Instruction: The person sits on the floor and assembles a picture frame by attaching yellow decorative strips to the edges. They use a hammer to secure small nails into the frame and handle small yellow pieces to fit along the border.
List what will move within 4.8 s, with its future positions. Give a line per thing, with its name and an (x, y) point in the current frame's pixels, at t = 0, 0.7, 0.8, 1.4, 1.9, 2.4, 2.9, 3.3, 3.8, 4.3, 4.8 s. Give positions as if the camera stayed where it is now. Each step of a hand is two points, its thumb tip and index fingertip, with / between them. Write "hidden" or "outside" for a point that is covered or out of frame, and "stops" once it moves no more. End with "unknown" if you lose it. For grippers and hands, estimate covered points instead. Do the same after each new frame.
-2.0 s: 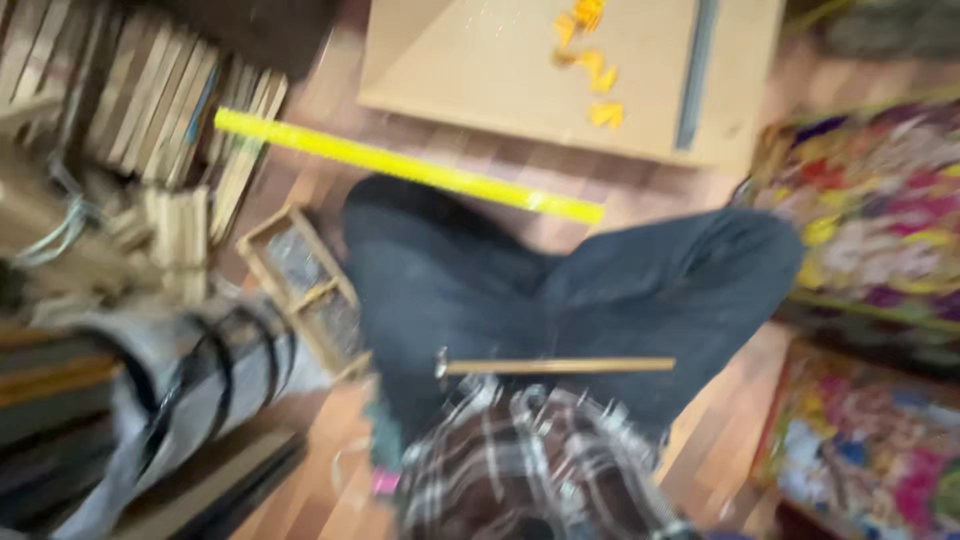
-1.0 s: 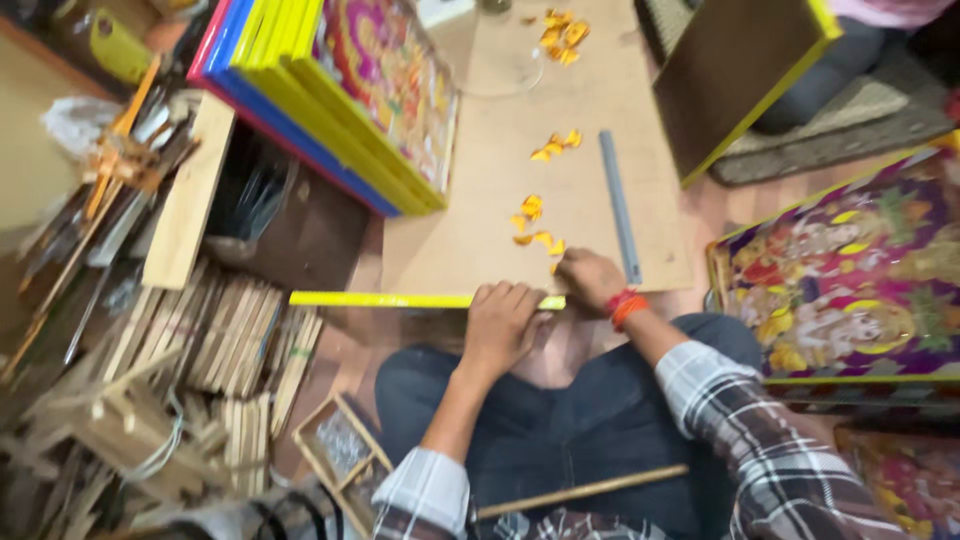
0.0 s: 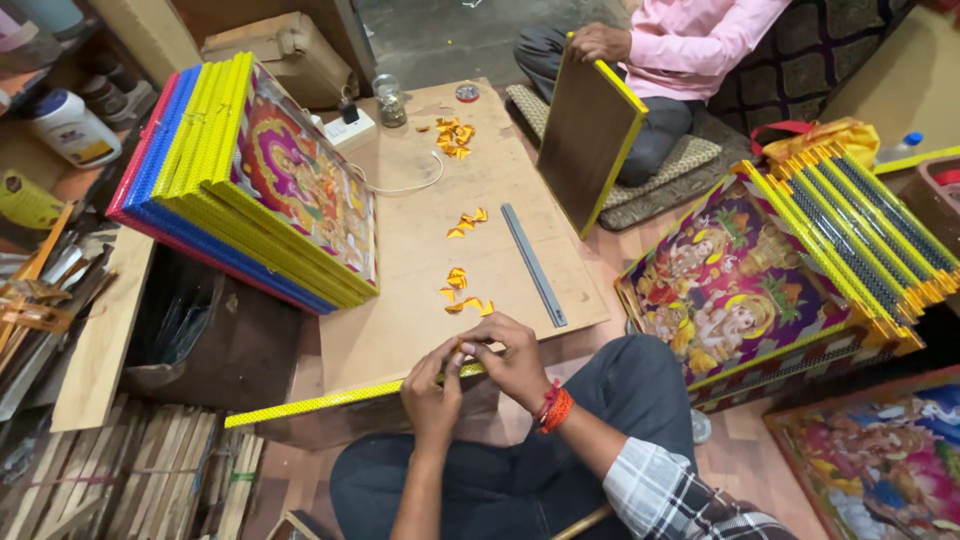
yellow-edged picture frame: (367, 411) (457, 393) (462, 395) (470, 402) (383, 409) (385, 411) (395, 413) (389, 415) (388, 408) (411, 389) (399, 392)
wooden-handled hammer: (585, 523) (585, 523) (585, 523) (585, 523) (585, 523) (585, 523) (585, 523) (585, 523) (585, 523) (584, 470) (557, 401)
orange-yellow corner piece: (459, 347) hidden hidden hidden (494, 357) (497, 361) (501, 367) (499, 370) (498, 373) (506, 361) (500, 368)
left hand: (458, 354)/(454, 339) (442, 347)/(448, 328) (440, 348)/(447, 329) (438, 355)/(440, 337) (282, 507)/(266, 507) (328, 531)/(317, 511) (264, 518)/(256, 521) (463, 383)/(460, 377) (481, 383)/(478, 374) (487, 374)/(483, 367) (488, 380)/(486, 371)
right hand: (467, 347)/(464, 339) (465, 369)/(464, 358) (465, 368)/(463, 357) (489, 371)/(486, 361) (490, 360)/(488, 346) (492, 366)/(492, 357) (493, 373)/(495, 369) (493, 376)/(494, 370) (509, 400)/(504, 384) (617, 512)/(601, 473) (623, 452)/(589, 412)

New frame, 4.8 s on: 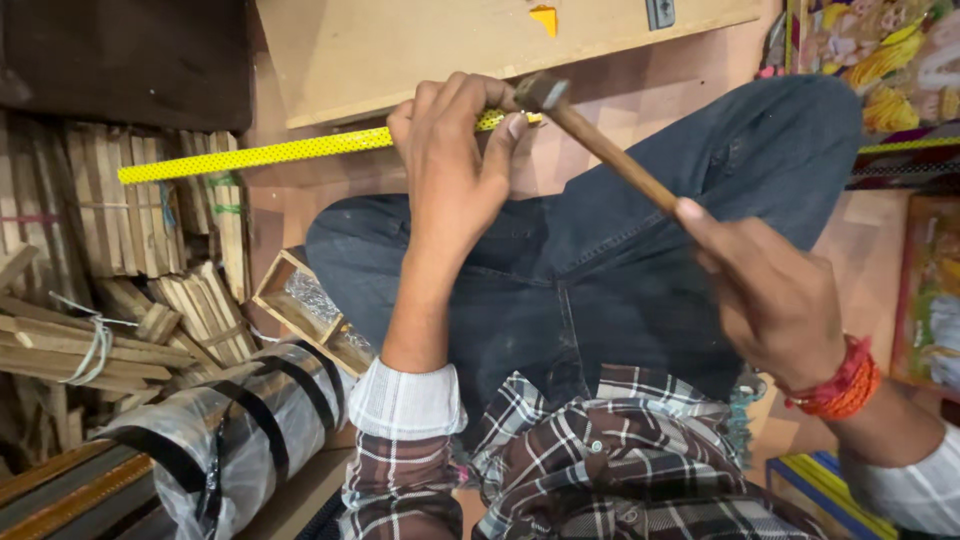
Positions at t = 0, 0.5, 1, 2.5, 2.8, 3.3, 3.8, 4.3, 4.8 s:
yellow-edged picture frame: (338, 153) (331, 159) (333, 156) (354, 164) (373, 154) (389, 149) (360, 166) (338, 155) (325, 162)
wooden-handled hammer: (630, 172) (646, 176) (654, 166) (746, 109) (829, 84) (734, 141) (631, 171) (774, 161) (618, 198)
orange-yellow corner piece: (533, 118) (518, 118) (527, 113) (512, 136) hidden hidden hidden (493, 137) (498, 140)
left hand: (516, 123)/(512, 106) (521, 125)/(500, 75) (522, 119)/(494, 64) (504, 146)/(495, 106) (556, 133)/(510, 92) (555, 136)/(522, 97) (523, 141)/(481, 82) (485, 149)/(470, 110) (493, 150)/(473, 110)
right hand: (715, 257)/(684, 200) (728, 257)/(699, 213) (717, 245)/(681, 194) (859, 153)/(851, 119) (929, 121)/(911, 108) (897, 250)/(839, 175) (741, 253)/(701, 196) (742, 273)/(767, 217) (678, 275)/(657, 225)

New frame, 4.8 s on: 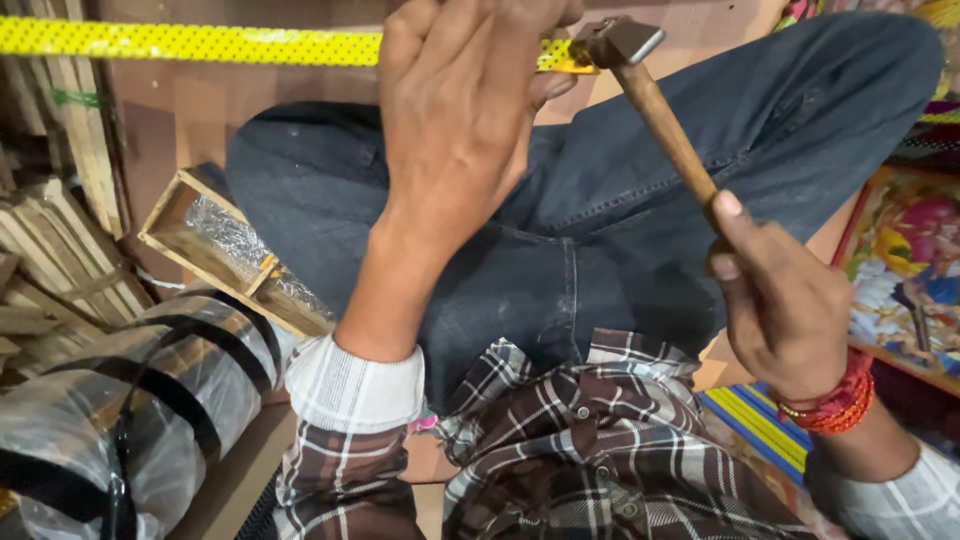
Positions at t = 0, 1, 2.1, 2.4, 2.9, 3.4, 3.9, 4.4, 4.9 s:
yellow-edged picture frame: (293, 52) (302, 43) (535, 115) (535, 45) (605, 34) (579, 49) (605, 76) (646, 106) (611, 61)
wooden-handled hammer: (682, 158) (689, 164) outside outside outside outside outside outside (515, 120)
orange-yellow corner piece: (578, 60) (591, 42) outside outside outside outside (144, 32) (226, 76) (200, 37)
left hand: (557, 72)/(560, 5) (572, 63)/(571, 20) (149, 177)/(107, 170) (258, 218)/(248, 205) (249, 216)/(240, 198) (220, 209)/(210, 208) (131, 96)/(115, 78) (216, 93)/(205, 81) (207, 36)/(203, 20)
right hand: (730, 258)/(737, 202) (702, 271)/(715, 191) outside outside outside outside (247, 55)/(323, 1) (536, 150)/outside (730, 264)/(661, 182)

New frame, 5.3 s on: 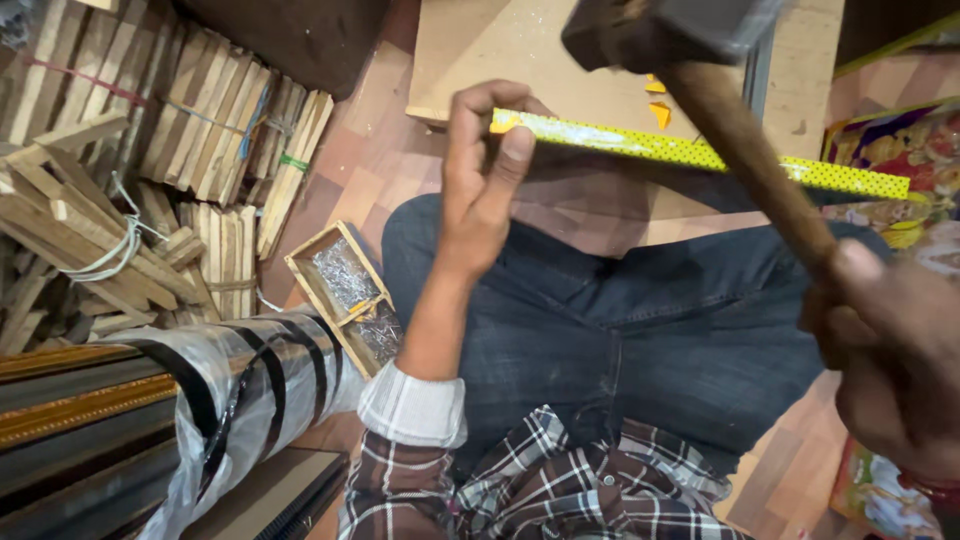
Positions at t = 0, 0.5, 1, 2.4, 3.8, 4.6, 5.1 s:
yellow-edged picture frame: (682, 172) (673, 180) (664, 187) (533, 143) (483, 136) (476, 139) (478, 148)
wooden-handled hammer: (765, 180) (673, 173) (802, 181) (616, 373) (637, 406) stops
orange-yellow corner piece: (502, 123) (506, 119) (514, 123) (340, 51) (285, 76) (289, 84) (293, 79)
orange-yellow corner piece: (660, 114) (660, 114) (660, 114) (660, 114) (665, 101) (646, 130) (677, 126)
left hand: (525, 137)/(515, 101) (533, 142)/(512, 107) (538, 144)/(515, 107) (364, 74)/(349, 49) (642, 129)/(665, 85) (606, 146)/(658, 106) (613, 137)/(654, 80)
right hand: (824, 317)/(816, 228) (818, 291)/(746, 198) (801, 280)/(750, 222) (698, 411)/(663, 376) (678, 122)/(707, 100) (663, 134)/(680, 119) (697, 133)/(718, 129)

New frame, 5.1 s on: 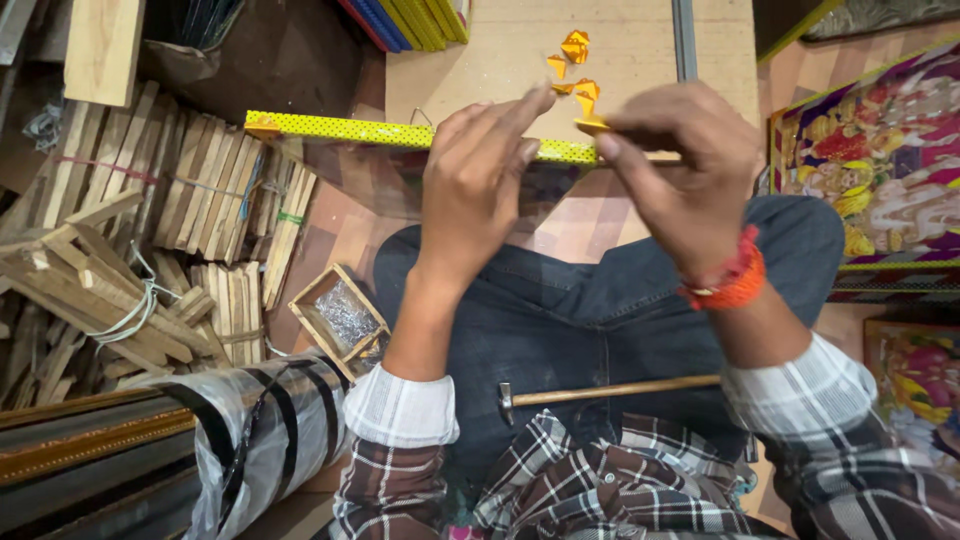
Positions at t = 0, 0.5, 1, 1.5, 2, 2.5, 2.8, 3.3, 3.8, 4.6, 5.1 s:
yellow-edged picture frame: (420, 162) (431, 157) (429, 158) (434, 160) (439, 160) (454, 159) (453, 156) (429, 161) stops
wooden-handled hammer: (615, 390) (615, 390) (615, 390) (615, 390) (615, 390) (639, 384) (661, 326) (745, 223) (683, 202) (666, 205) (703, 227)
orange-yellow corner piece: (261, 125) (264, 101) (265, 103) (264, 107) (288, 133) (334, 121) (334, 122) (290, 133) (288, 129) stops
orange-yellow corner piece: (593, 126) (581, 133) (585, 135) (579, 139) (578, 167) (575, 175) (578, 169) stops
left hand: (532, 139)/(548, 88) (324, 253)/(314, 261) (358, 299)/(356, 292) (349, 269)/(344, 269) (581, 165)/(570, 155) (577, 178)/(569, 170) (581, 170)/(571, 165) (576, 171)/(566, 158) (562, 182)/(548, 130) (561, 177)/(541, 125) (590, 190)/(575, 147)
right hand: (599, 126)/(613, 119) (586, 143)/(606, 143) (605, 141)/(609, 137) (601, 146)/(610, 145) (584, 175)/(596, 168) (626, 414)/(594, 365) (688, 369)/(683, 326) (767, 283)/(769, 246) (775, 285)/(753, 237) (749, 278)/(722, 232) (743, 293)/(739, 251)

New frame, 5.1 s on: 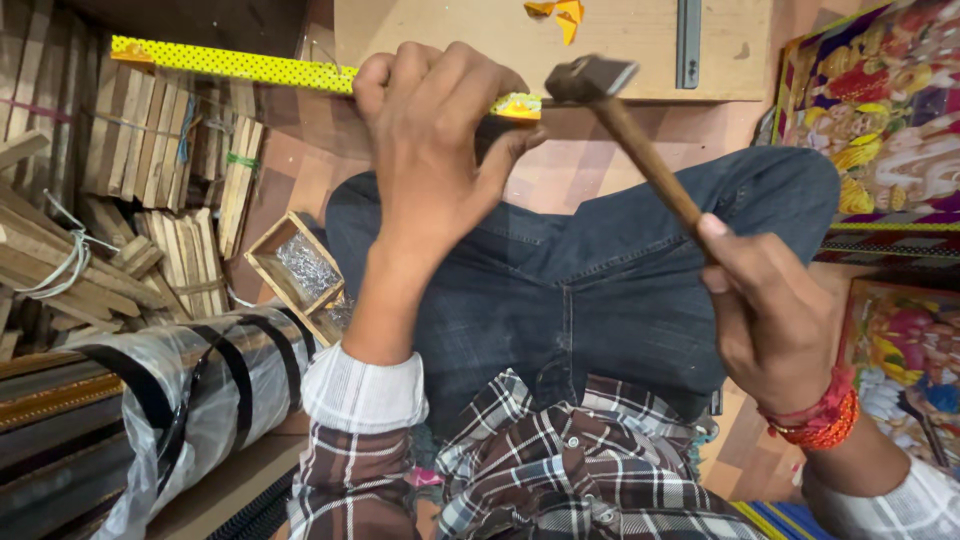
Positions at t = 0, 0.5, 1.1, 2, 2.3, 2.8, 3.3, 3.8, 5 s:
yellow-edged picture frame: (330, 98) (335, 96) (455, 124) (536, 153) (522, 158) (531, 153) (573, 144) (572, 141) (537, 148)
wooden-handled hammer: (667, 187) (644, 209) (744, 145) (370, 62) (378, 77) (382, 79) (418, 102) (459, 159) (461, 156)
orange-yellow corner piece: (523, 108) (522, 109) (360, 61) (369, 121) (369, 122) (370, 123) (389, 127) (390, 128) (380, 127)
left hand: (537, 140)/(515, 87) (526, 135)/(509, 98) (417, 107)/(364, 80) (304, 245)/(295, 231) (324, 256)/(323, 245) (325, 178)/(317, 171) (373, 127)/(376, 120) (379, 125)/(377, 123) (396, 143)/(392, 113)
right hand: (708, 263)/(705, 217) (682, 288)/(683, 238) (699, 279)/(738, 204) (399, 129)/(417, 127) (407, 134)/(420, 127) (408, 136)/(422, 129) (463, 164)/(460, 88) (562, 231)/(511, 183) (579, 222)/(514, 173)

